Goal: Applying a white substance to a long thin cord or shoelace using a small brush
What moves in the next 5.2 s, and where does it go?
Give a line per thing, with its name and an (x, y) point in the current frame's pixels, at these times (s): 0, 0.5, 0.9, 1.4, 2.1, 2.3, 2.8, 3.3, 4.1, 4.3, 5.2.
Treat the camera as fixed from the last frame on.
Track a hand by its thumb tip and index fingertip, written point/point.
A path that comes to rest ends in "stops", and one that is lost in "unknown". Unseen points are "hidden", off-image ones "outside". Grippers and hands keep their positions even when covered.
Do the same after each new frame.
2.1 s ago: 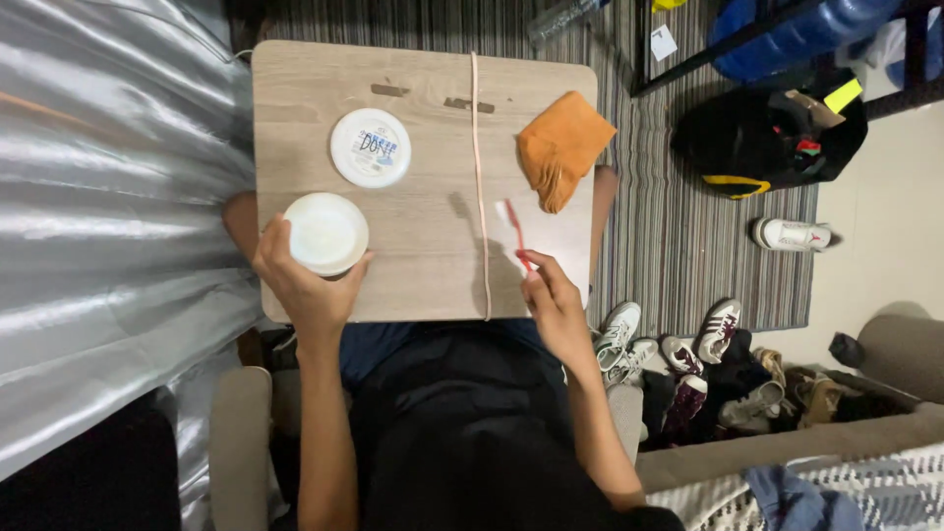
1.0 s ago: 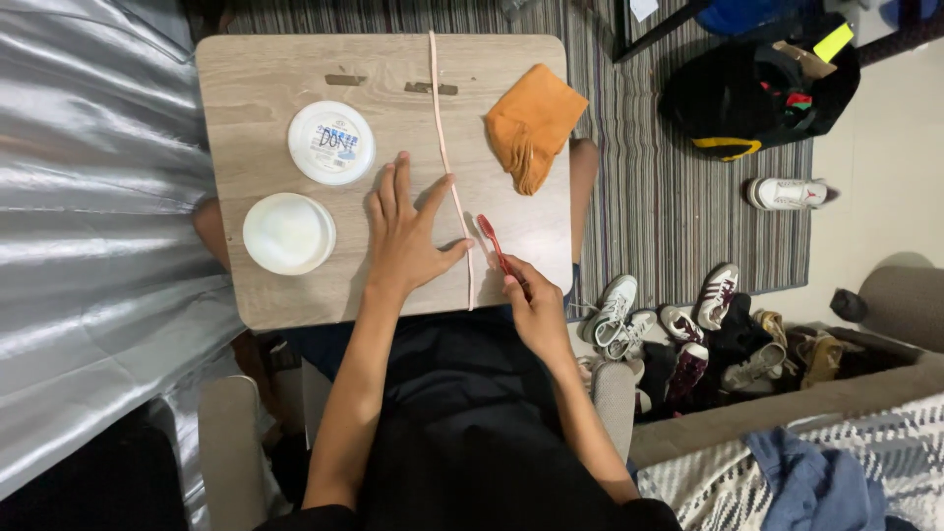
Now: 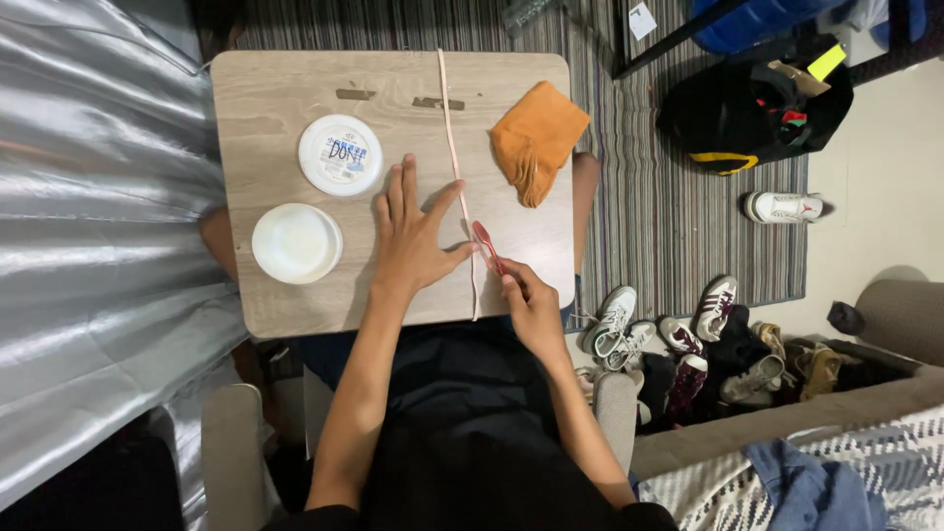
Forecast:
red toothbrush: (490, 251) (484, 243) (476, 211) (480, 232) (472, 208) (473, 207) (471, 200) (472, 231) (469, 252) stops
left hand: (477, 252)/(459, 186) (481, 254)/(456, 177) (482, 258)/(456, 171) (482, 260)/(450, 155) (479, 258)/(450, 149) (477, 257)/(449, 147) (482, 259)/(448, 147) (470, 267)/(441, 154) (469, 278)/(445, 197) (465, 279)/(441, 194) (467, 283)/(439, 187)
right hand: (508, 278)/(499, 261) (500, 269)/(494, 251) (491, 239)/(489, 228) (494, 259)/(490, 249) (489, 236)/(486, 225) (490, 233)/(488, 223) (489, 227)/(486, 216) (489, 257)/(484, 244) (485, 281)/(479, 257) (487, 284)/(482, 258) (484, 286)/(473, 264)

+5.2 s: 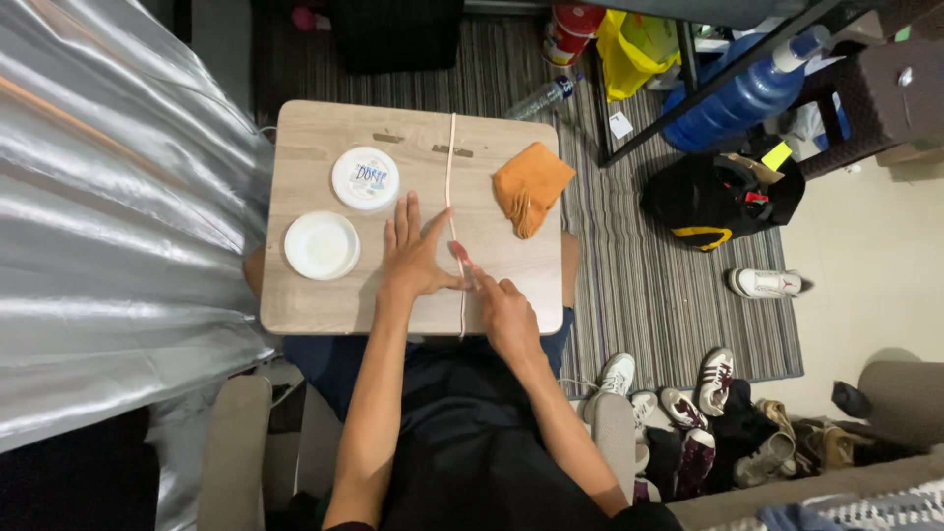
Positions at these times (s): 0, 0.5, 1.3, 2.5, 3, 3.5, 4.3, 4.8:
red toothbrush: (468, 264) (460, 247) (656, 318) (646, 330) (636, 314) (669, 342) (652, 290) (566, 264)
left hand: (469, 290)/(449, 208) (469, 290)/(448, 209) (467, 272)/(446, 204) (181, 436)/(192, 459) (252, 350)/(242, 366) (252, 349)/(245, 364) (244, 349)/(234, 363) (434, 257)/(425, 230)
right hand: (484, 291)/(475, 273) (475, 275)/(467, 262) (644, 334)/(637, 342) (635, 343)/(629, 362) (628, 326)/(624, 342) (653, 345)/(640, 348) (646, 289)/(631, 302) (577, 263)/(561, 272)

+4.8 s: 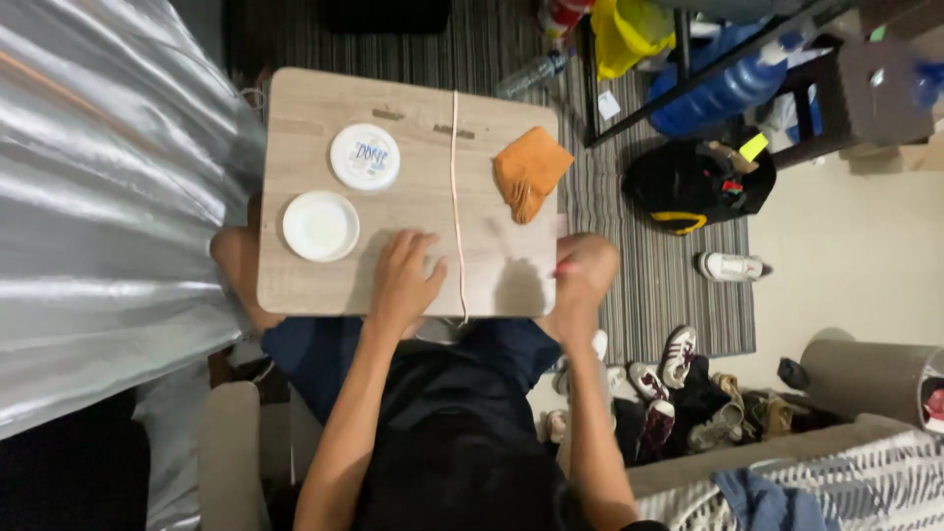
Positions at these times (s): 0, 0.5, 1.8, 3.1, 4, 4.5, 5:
red toothbrush: (565, 270) (473, 241) (466, 223) (474, 241) (477, 214) (471, 228) (474, 244)
left hand: (443, 263)/(436, 237) (468, 249)/(457, 190) (470, 259)/(457, 189) (470, 261)/(456, 182) stops
right hand: (576, 270)/(560, 276) (494, 270)/(486, 257) (482, 245)/(475, 238) (487, 261)/(483, 253) (491, 239)/(484, 231) (487, 247)/(483, 242) (484, 261)/(480, 255)

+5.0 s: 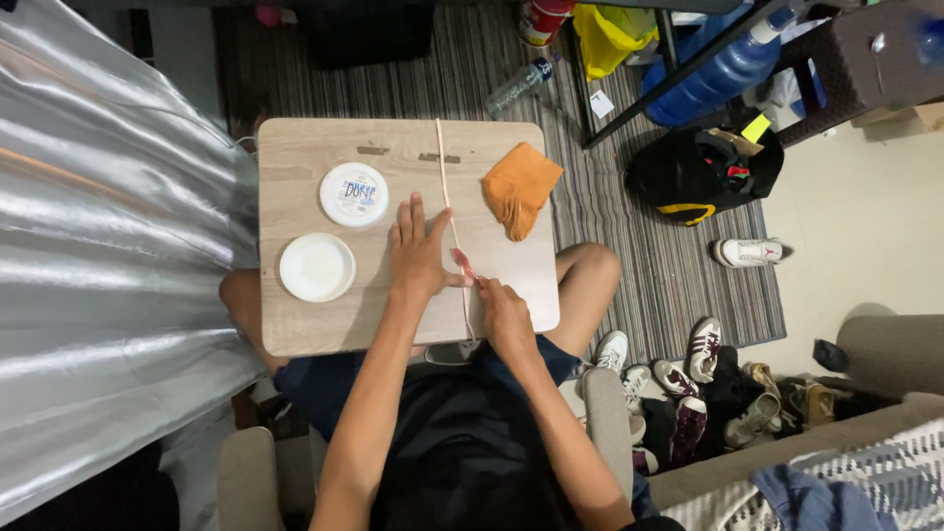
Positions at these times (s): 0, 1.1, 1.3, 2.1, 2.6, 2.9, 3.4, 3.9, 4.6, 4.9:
red toothbrush: (470, 271) (468, 271) (462, 251) (463, 250) (462, 251) (467, 273) (479, 265) (471, 271) stops
right hand: (483, 288)/(478, 282) (481, 290)/(478, 284) (477, 269)/(474, 264) (479, 274)/(476, 270) (475, 271)/(472, 266) (482, 292)/(481, 287) (493, 292)/(486, 269) (485, 302)/(475, 281) stops

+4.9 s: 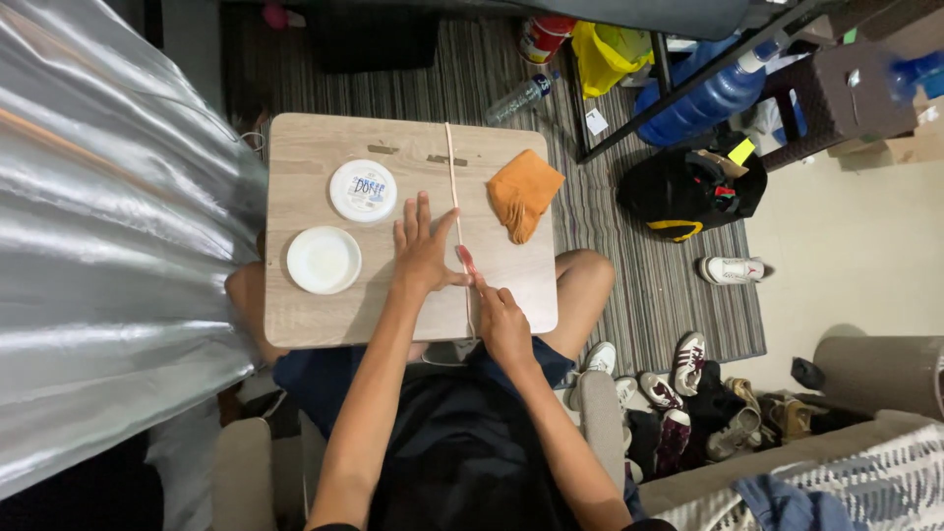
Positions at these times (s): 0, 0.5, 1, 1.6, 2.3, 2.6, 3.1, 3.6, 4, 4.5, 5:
red toothbrush: (472, 268) (472, 266) (472, 268) (489, 249) (483, 263) (480, 249) stops
right hand: (484, 297)/(476, 280) (483, 299)/(476, 279) (482, 299)/(477, 277) (494, 279)/(492, 256) (496, 290)/(491, 277) (490, 277)/(485, 262) (491, 287)/(485, 268) stops

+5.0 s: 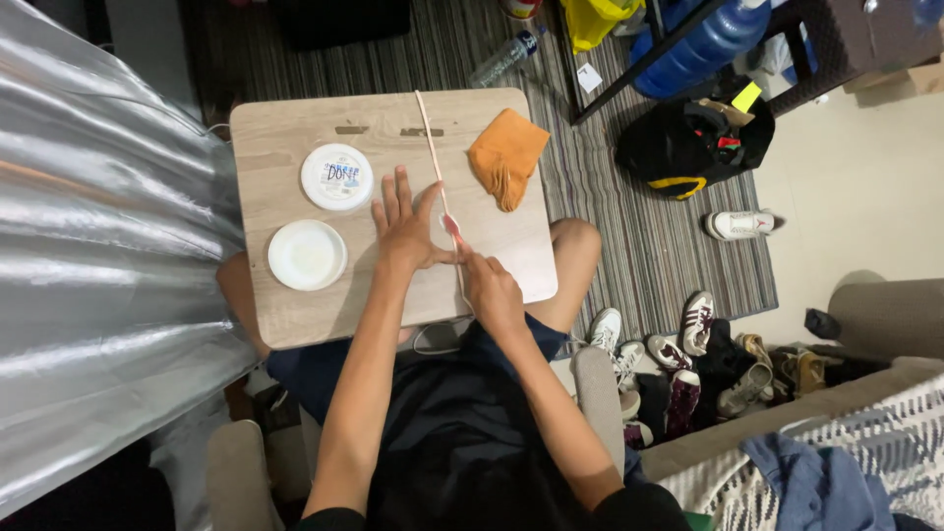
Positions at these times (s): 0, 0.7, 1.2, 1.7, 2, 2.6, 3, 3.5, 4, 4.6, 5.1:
red toothbrush: (459, 237) (458, 234) (455, 240) (453, 229) (457, 218) (457, 243) (453, 216) (457, 217) (458, 221) (467, 235) (470, 232)
right hand: (475, 267)/(465, 252) (478, 256)/(473, 251) (477, 262)/(466, 253) (471, 250)/(463, 246) (473, 243)/(465, 238) (477, 270)/(468, 261) (475, 243)/(463, 232) (478, 237)/(466, 231) (481, 242)/(472, 241) (486, 252)/(477, 250) (489, 249)/(479, 248)

